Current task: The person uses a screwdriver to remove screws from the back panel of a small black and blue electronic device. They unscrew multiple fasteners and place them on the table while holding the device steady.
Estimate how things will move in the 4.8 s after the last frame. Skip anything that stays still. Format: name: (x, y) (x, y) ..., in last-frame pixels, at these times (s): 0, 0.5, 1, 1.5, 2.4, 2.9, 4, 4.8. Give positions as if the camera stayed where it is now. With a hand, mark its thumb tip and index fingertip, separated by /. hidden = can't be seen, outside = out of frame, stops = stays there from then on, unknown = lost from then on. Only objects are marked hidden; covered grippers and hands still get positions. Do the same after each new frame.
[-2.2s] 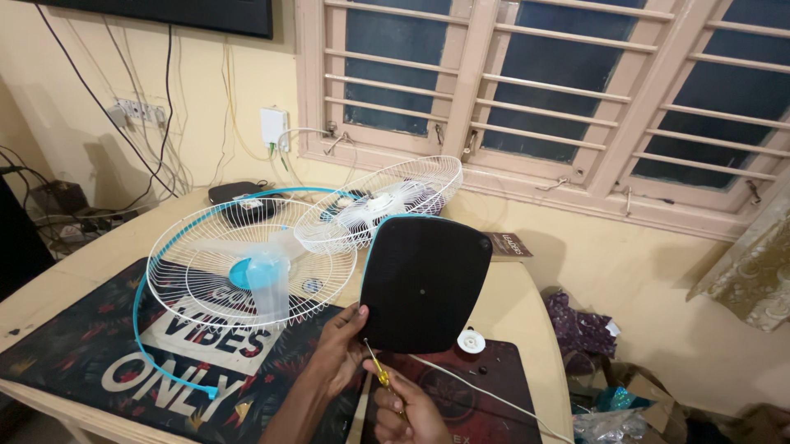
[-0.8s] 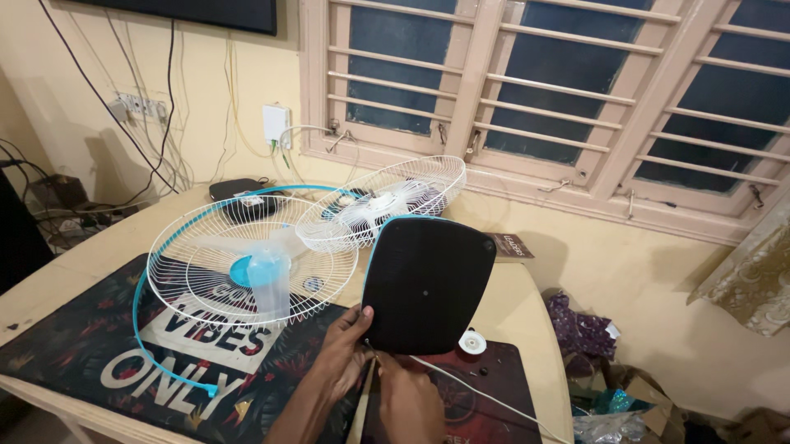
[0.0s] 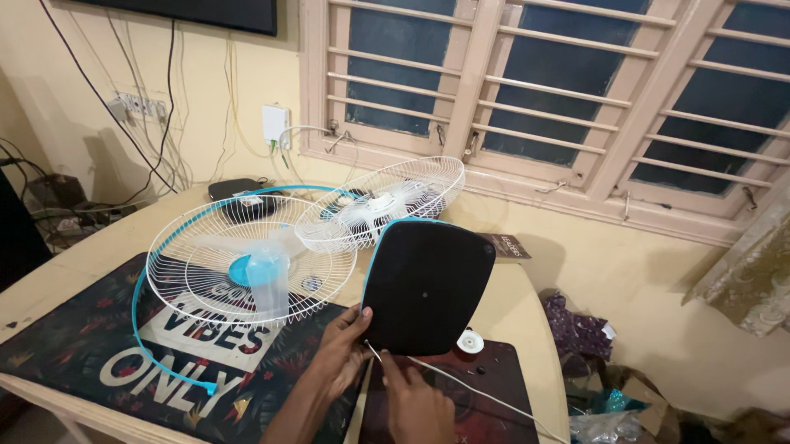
yellow-handled screwdriver: (380, 360) (403, 368) (399, 363) (382, 372) (378, 376) (370, 375) (390, 362) (377, 372)
left hand: (368, 310)/(379, 304) (372, 323)/(380, 306) (364, 321)/(377, 310) (358, 331)/(372, 315) (356, 334)/(369, 323) (351, 342)/(363, 328) (355, 326)/(370, 312) (358, 323)/(369, 312)
right hand: (390, 387)/(386, 352) (401, 381)/(406, 373) (405, 376)/(399, 356) (395, 379)/(375, 378) (387, 383)/(369, 381) (378, 382)/(370, 374) (398, 367)/(381, 365) (388, 375)/(368, 372)

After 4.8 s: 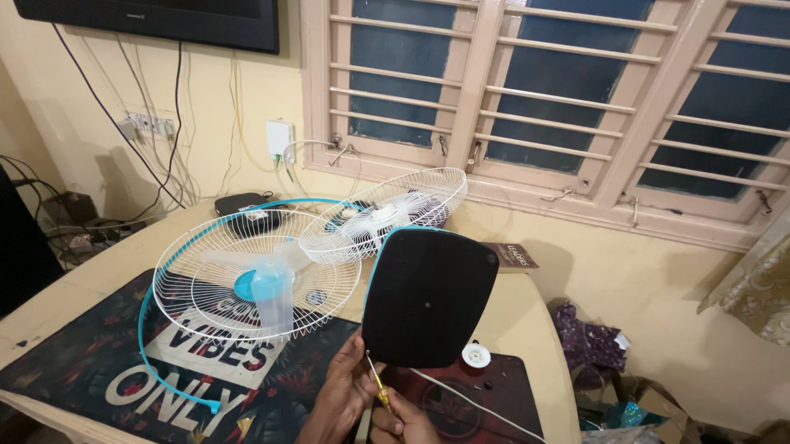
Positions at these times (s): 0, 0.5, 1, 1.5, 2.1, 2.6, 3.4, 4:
black and blue table fan body: (428, 297) (429, 297) (429, 300) (424, 304) (417, 305) (414, 318) (401, 317) (409, 303)
yellow-handled screwdriver: (381, 388) (382, 388) (382, 387) (376, 385) (370, 385) (368, 399) (368, 391) (368, 385)
left hand: (360, 338)/(373, 326) (360, 340)/(375, 327) (359, 344)/(370, 330) (356, 347)/(369, 334) (350, 347)/(362, 339) (362, 353)/(370, 337) (348, 355)/(361, 341) (352, 343)/(366, 332)

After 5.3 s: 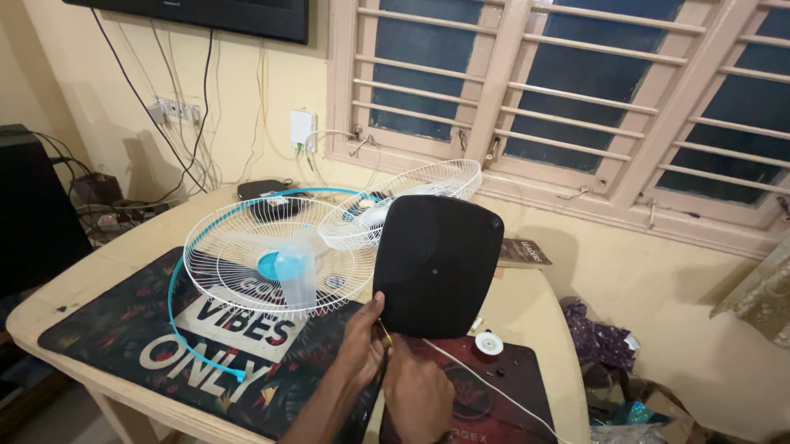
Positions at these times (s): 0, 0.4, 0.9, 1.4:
yellow-handled screwdriver: (388, 338) (392, 335) (406, 337) (399, 344)
right hand: (394, 354)/(393, 338) (395, 364)/(398, 328) (410, 349)/(398, 337) (406, 351)/(390, 346)

